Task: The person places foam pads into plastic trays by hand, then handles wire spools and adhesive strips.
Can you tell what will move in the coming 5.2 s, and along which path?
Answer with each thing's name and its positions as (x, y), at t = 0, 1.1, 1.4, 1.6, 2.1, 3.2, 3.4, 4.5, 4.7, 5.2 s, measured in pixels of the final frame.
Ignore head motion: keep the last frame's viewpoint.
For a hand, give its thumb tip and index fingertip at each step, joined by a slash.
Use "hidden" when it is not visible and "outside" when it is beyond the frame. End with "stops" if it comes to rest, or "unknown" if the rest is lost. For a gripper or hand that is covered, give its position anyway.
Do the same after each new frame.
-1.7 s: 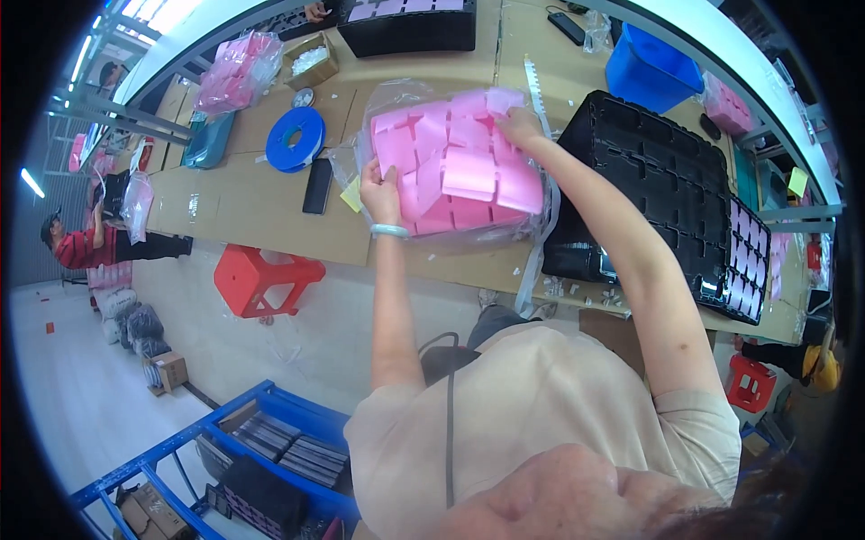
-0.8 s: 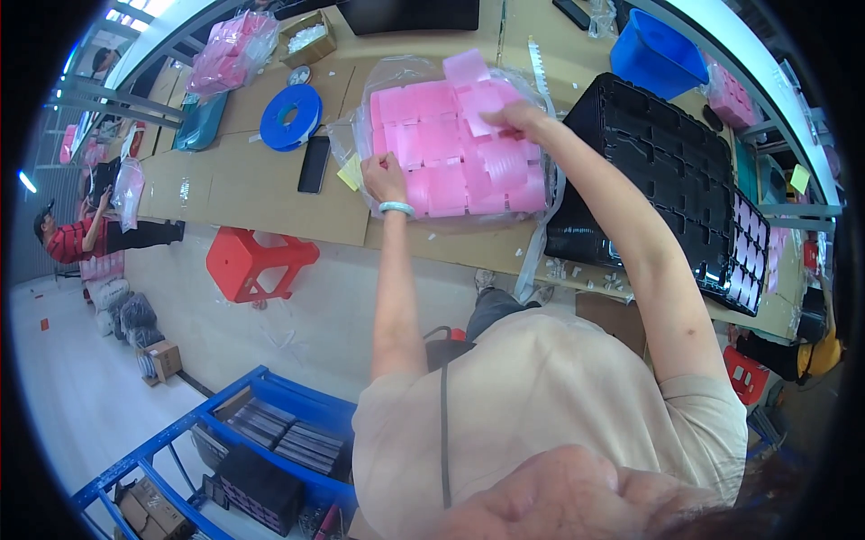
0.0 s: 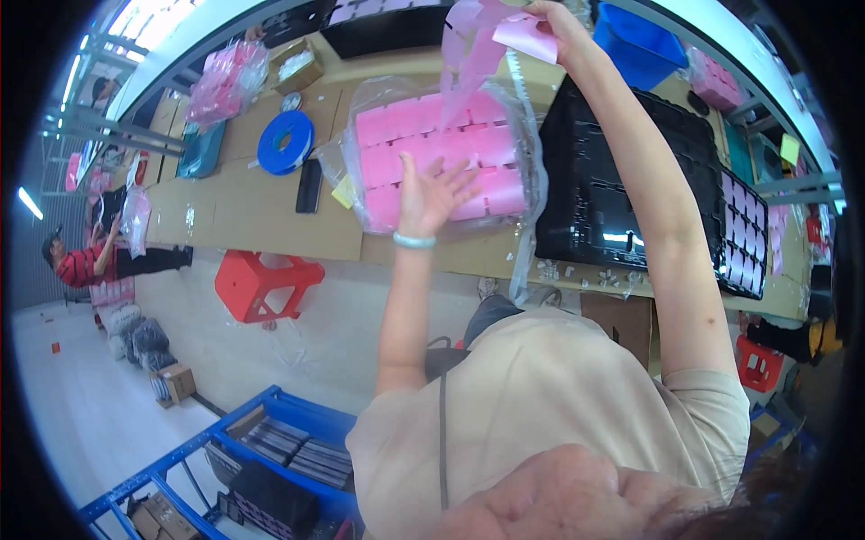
pink foam sheet: (478, 40) (663, 178) (665, 178) (664, 181) (675, 179) (656, 180) (665, 175) (665, 175) (657, 174) (657, 170)
left hand: (415, 150)/(450, 156) (587, 208)/(590, 192) (581, 216)/(582, 201) (584, 219)/(588, 205) (595, 173)/(595, 150) (585, 159)/(576, 122) (580, 230)/(572, 195) (570, 247)/(564, 217) (539, 236)/(535, 218) (549, 237)/(545, 208)
right hand: (522, 2)/(507, 4) (705, 229)/(716, 200) (706, 243)/(719, 214) (709, 247)/(718, 220) (722, 211)/(730, 197) (711, 177)/(723, 158) (726, 229)/(732, 206) (716, 271)/(723, 254) (722, 265)/(718, 254) (722, 266)/(716, 259)

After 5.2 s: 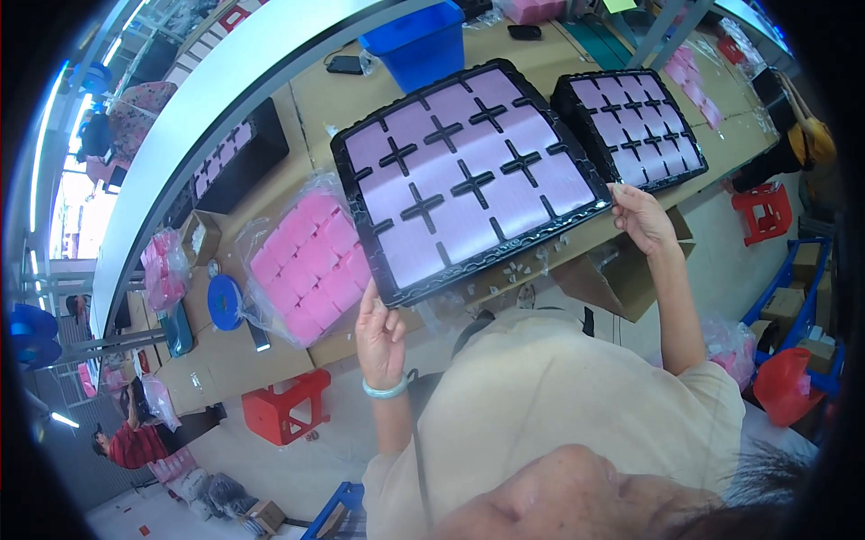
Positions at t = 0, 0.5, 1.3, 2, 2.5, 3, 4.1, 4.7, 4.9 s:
pink foam sheet: (457, 162) (597, 133) (630, 126) (632, 126) (640, 119) stops
black plastic tray: (461, 170) (591, 140) (629, 132) (632, 131) (640, 124) stops
white adhesive strip: hidden hidden hidden hidden hidden (345, 172) (345, 160) (290, 297) (315, 336)
left hand: (382, 301)/(375, 274) (537, 253)/(517, 211) (597, 198)/(581, 177) (594, 227)/(588, 209) (476, 306)/(479, 304) (371, 313)/(378, 316) (341, 155)/(341, 150) (326, 315)/(291, 309) (323, 327)/(331, 312)
right hand: (614, 187)/(605, 184) (700, 188)/(694, 178) (705, 160)/(691, 157) (696, 162)/(694, 163) (705, 188)/(702, 182) (564, 171)/(547, 170) (501, 284)/(490, 281) (308, 294)/(316, 290) (337, 328)/(341, 322)

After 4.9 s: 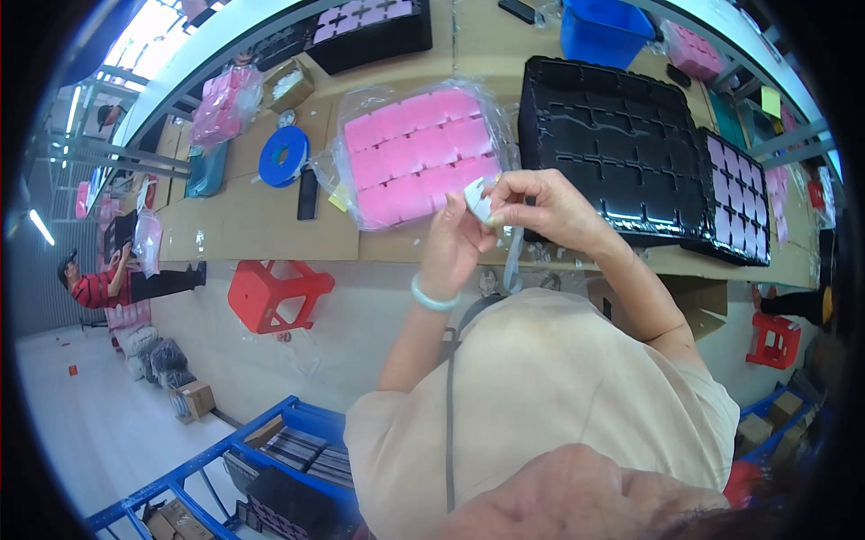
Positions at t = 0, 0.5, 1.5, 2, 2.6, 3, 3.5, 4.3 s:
white adhesive strip: (478, 201) (491, 221) (487, 222) (484, 230) (494, 198) (478, 211) (479, 198) (527, 150)
left hand: (469, 201)/(478, 193) (502, 230)/(504, 226) (494, 229)/(493, 221) (485, 234)/(492, 227) (512, 211)/(521, 209) (475, 209)/(478, 203) (479, 200)/(483, 195) (543, 176)/(548, 173)
right hand: (497, 207)/(501, 204) (568, 217)/(572, 217) (569, 176)/(572, 172) (580, 205)/(580, 204) (541, 218)/(549, 211) (566, 110)/(574, 111) (556, 75)/(550, 54) (560, 174)/(568, 165)

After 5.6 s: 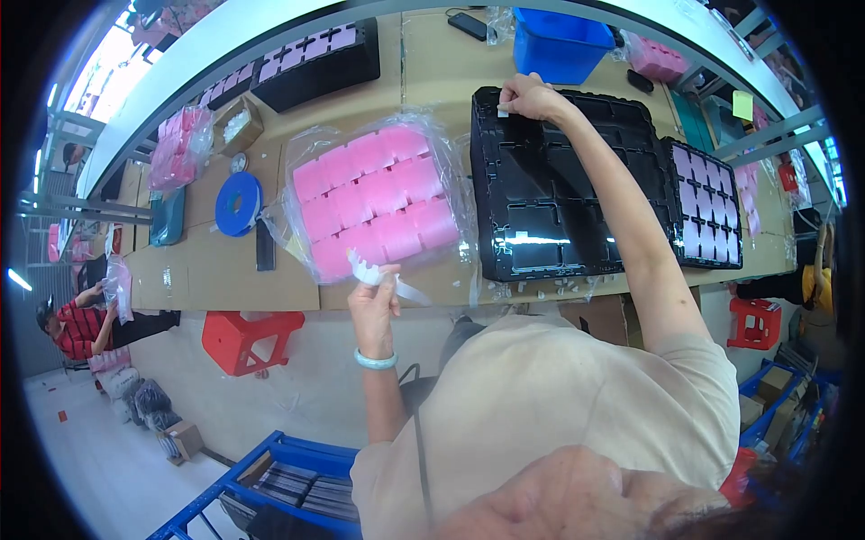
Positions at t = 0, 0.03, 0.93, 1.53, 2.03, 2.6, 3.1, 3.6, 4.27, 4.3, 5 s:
white adhesive strip: (378, 275) (378, 275) (390, 259) (400, 264) (451, 231) (547, 262) (566, 267) (566, 271) (566, 276) (564, 276) (565, 239)
left hand: (390, 274)/(395, 266) (391, 273)/(396, 265) (403, 261)/(407, 251) (411, 269)/(412, 261) (492, 237)/(500, 233) (562, 270)/(566, 273) (583, 271)/(586, 272) (583, 274)/(586, 276) (583, 281)/(584, 283) (583, 282)/(584, 285) (609, 257)/(610, 260)
right hand: (500, 109)/(507, 106) (500, 109)/(508, 106) (501, 105)/(504, 102) (518, 136)/(515, 138) (526, 229)/(529, 221) (672, 222)/(678, 223) (648, 224)/(658, 219) (653, 216)/(657, 216) (652, 217)/(654, 215) (652, 218)/(654, 216) (637, 254)/(638, 251)

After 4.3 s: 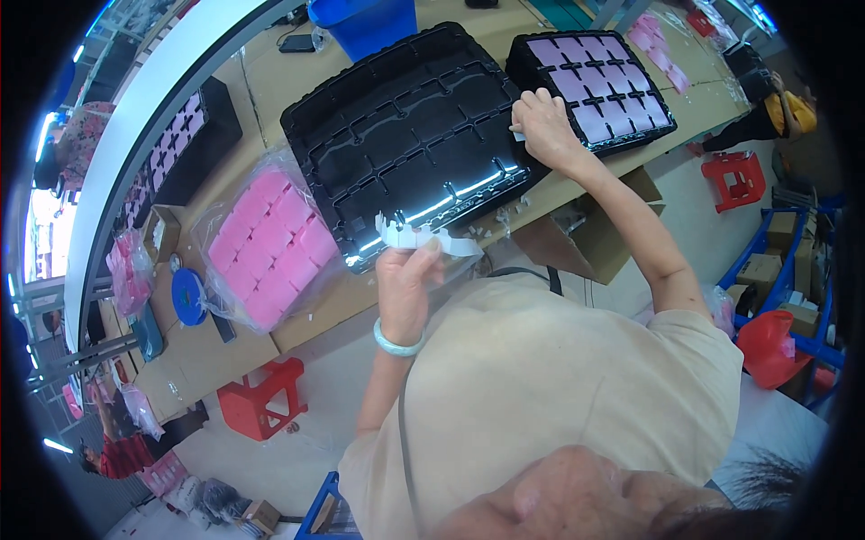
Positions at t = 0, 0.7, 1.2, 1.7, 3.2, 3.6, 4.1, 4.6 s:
white adhesive strip: (422, 240) (401, 207) (441, 187) (418, 184) (278, 330) (205, 259) (298, 166) (298, 166)
left hand: (429, 241)/(434, 242) (448, 201)/(454, 202) (453, 196)/(456, 195) (436, 194)/(441, 194) (278, 326)/(281, 324) (213, 251)/(218, 248) (295, 184)/(294, 180) (320, 251)/(318, 248)
right hand: (520, 127)/(519, 124) (475, 181)/(478, 177) (469, 127)/(475, 122) (445, 52)/(452, 43) (550, 180)/(552, 175) (512, 250)/(525, 245) (365, 305)/(370, 301) (306, 283)/(314, 280)

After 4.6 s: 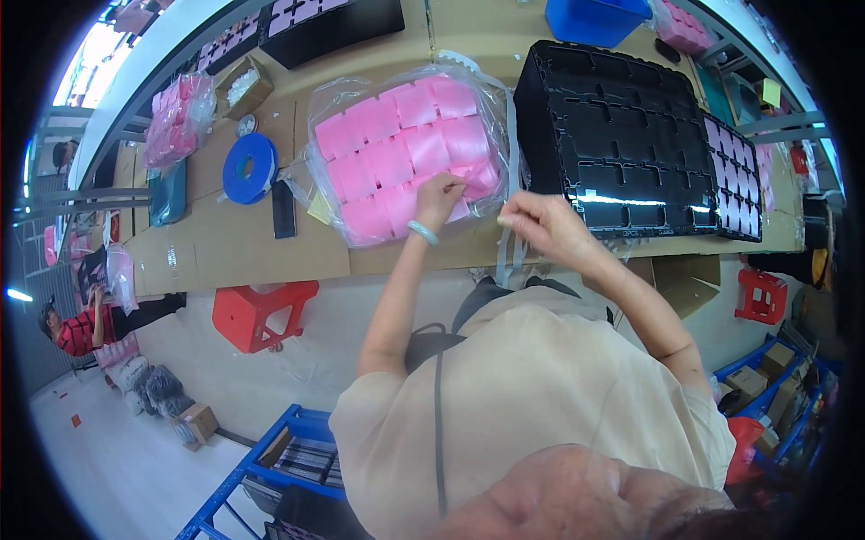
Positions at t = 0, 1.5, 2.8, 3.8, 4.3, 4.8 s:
pink foam sheet: (406, 155) (552, 25) (642, 143) (636, 137) (629, 139) (620, 141)
left hand: (463, 187)/(461, 182) (459, 77)/(448, 49) (576, 196)/(568, 162) (594, 223)/(583, 193) (593, 121)/(576, 94) (585, 111)/(567, 85)
right hand: (506, 219)/(510, 219) (623, 5)/outside (699, 201)/(710, 170) (692, 225)/(697, 199) (675, 117)/(676, 98) (671, 108)/(672, 95)

